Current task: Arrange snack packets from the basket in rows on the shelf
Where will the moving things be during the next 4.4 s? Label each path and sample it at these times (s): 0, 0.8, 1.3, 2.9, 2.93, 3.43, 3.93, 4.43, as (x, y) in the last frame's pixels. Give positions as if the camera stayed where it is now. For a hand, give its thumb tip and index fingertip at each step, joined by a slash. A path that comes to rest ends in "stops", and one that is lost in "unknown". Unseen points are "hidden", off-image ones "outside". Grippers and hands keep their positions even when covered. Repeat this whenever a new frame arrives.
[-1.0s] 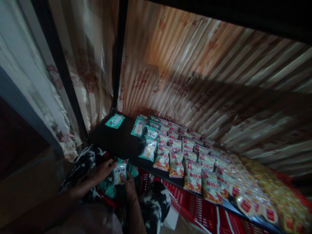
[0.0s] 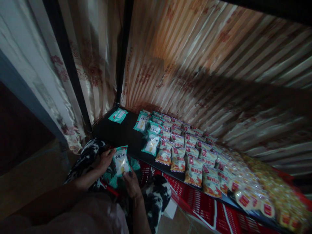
teal and white snack packet: (121, 161) (122, 157) (119, 154) (112, 150) (112, 150) (116, 153) (123, 154) (126, 154)
right hand: (124, 172)/(124, 164) (123, 166)/(123, 159) (120, 162)/(124, 156) (112, 166)/(112, 156) (112, 166)/(113, 156) (113, 166)/(120, 156) (123, 164)/(127, 157) (129, 163)/(130, 156)

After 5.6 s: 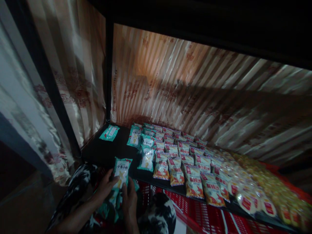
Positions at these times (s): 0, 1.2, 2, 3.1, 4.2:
teal and white snack packet: (121, 172) (125, 153) (127, 149) (128, 148) (131, 143)
left hand: (119, 176)/(117, 169) (122, 155)/(119, 150) (124, 152)/(123, 146) (125, 152)/(123, 144) (128, 146)/(125, 139)
right hand: (125, 183)/(127, 177) (128, 166)/(131, 160) (129, 165)/(131, 157) (129, 166)/(130, 157) (130, 162)/(132, 152)

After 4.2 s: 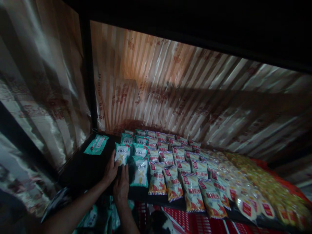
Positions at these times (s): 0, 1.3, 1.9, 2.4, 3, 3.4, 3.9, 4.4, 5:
left hand: (117, 159)/(115, 150) (120, 157)/(117, 148) (121, 157)/(122, 149) (121, 157)/(119, 149) (121, 157)/(120, 148) (123, 158)/(122, 148) (123, 158)/(120, 147) (125, 159)/(122, 148) (125, 159)/(123, 148)
right hand: (120, 178)/(123, 165) (121, 175)/(124, 163) (122, 174)/(125, 162) (121, 174)/(124, 161) (122, 180)/(121, 167) (137, 181)/(141, 171) stops

